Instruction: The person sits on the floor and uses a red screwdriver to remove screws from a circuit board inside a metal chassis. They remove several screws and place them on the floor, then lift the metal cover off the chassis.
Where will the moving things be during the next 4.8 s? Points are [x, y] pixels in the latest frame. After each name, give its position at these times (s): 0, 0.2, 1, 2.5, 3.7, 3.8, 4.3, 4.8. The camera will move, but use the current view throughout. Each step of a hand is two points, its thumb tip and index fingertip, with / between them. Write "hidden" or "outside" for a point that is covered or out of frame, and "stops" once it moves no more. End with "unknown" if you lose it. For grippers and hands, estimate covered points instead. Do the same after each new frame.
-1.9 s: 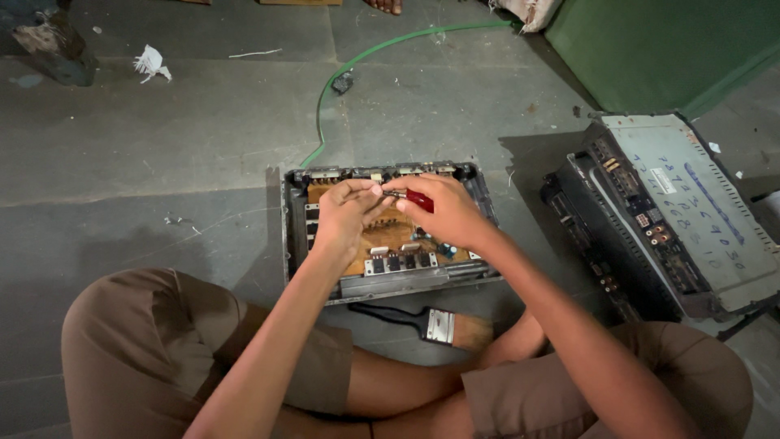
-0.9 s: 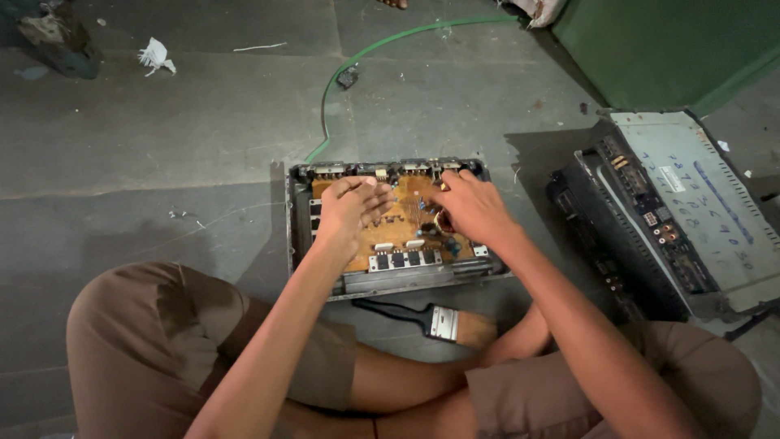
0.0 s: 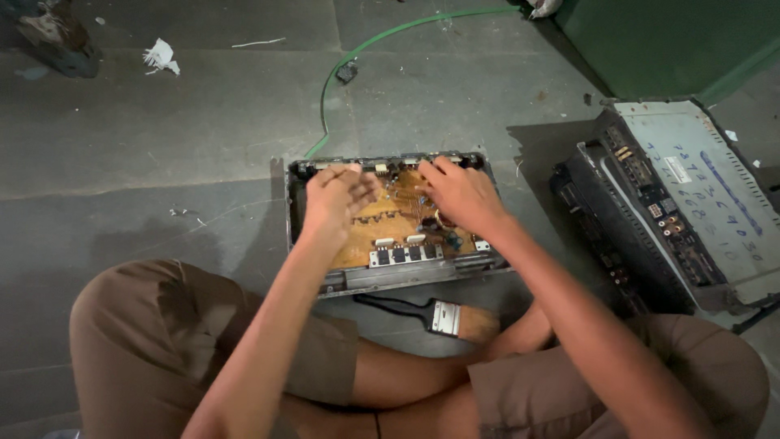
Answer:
left hand: [357, 169]/[362, 170] [333, 161]/[339, 164] [300, 152]/[307, 153] [303, 151]/[313, 153] stops

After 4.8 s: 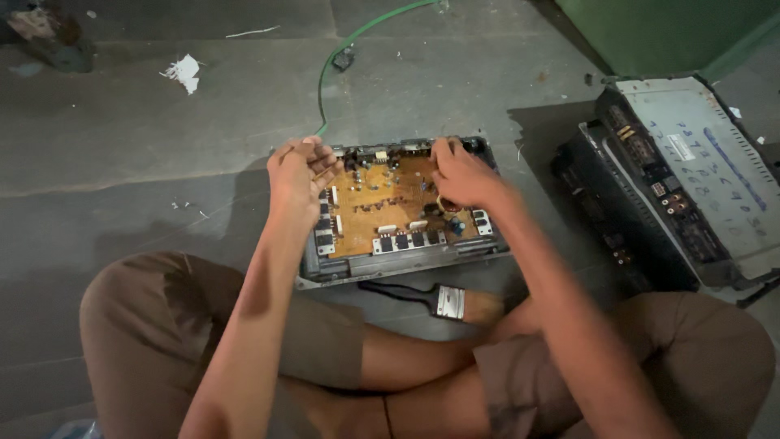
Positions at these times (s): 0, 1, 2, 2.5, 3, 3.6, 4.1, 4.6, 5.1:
red screwdriver: [436, 172] [440, 160] [430, 165] [435, 171] [431, 166] [437, 167] [449, 163] [513, 161] [508, 172]
left hand: [308, 140]/[318, 144] [302, 139]/[312, 143] [295, 137]/[306, 139] [287, 133]/[297, 133] [283, 130]/[293, 132] [279, 132]/[290, 131] [279, 133]/[286, 133] [347, 206]/[311, 179] [340, 200]/[316, 197]
right hand: [435, 172]/[439, 158] [422, 165]/[446, 156] [422, 167]/[427, 146] [434, 177]/[435, 165] [424, 164]/[444, 159] [423, 172]/[447, 161] [433, 156]/[460, 168] [520, 136]/[515, 149] [512, 151]/[511, 165]

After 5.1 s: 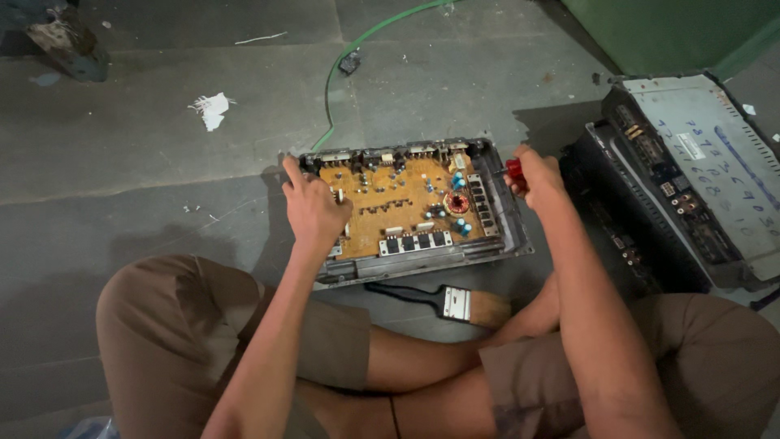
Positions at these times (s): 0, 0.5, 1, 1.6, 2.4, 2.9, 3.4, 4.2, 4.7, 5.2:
red screwdriver: [513, 171] [512, 171] [527, 164] [531, 159] hidden hidden hidden hidden [557, 237] hidden
grey metal cover with red writing: hidden hidden hidden outside outside outside outside [424, 137] [408, 162] [416, 214]
left hand: [344, 202]/[321, 199] [347, 201]/[322, 195] [346, 202]/[320, 193] [344, 204]/[320, 191] [357, 195]/[325, 183] [356, 197]/[326, 185] [359, 186]/[333, 180] [269, 123]/[288, 112] [273, 126]/[272, 98] [315, 150]/[301, 163]
right hand: [517, 150]/[517, 164] [517, 149]/[518, 162] [537, 150]/[535, 153] [524, 123]/[522, 126] [777, 421]/[774, 432] outside outside [614, 123]/[605, 122] [545, 185]/[547, 166] [537, 232]/[537, 243]

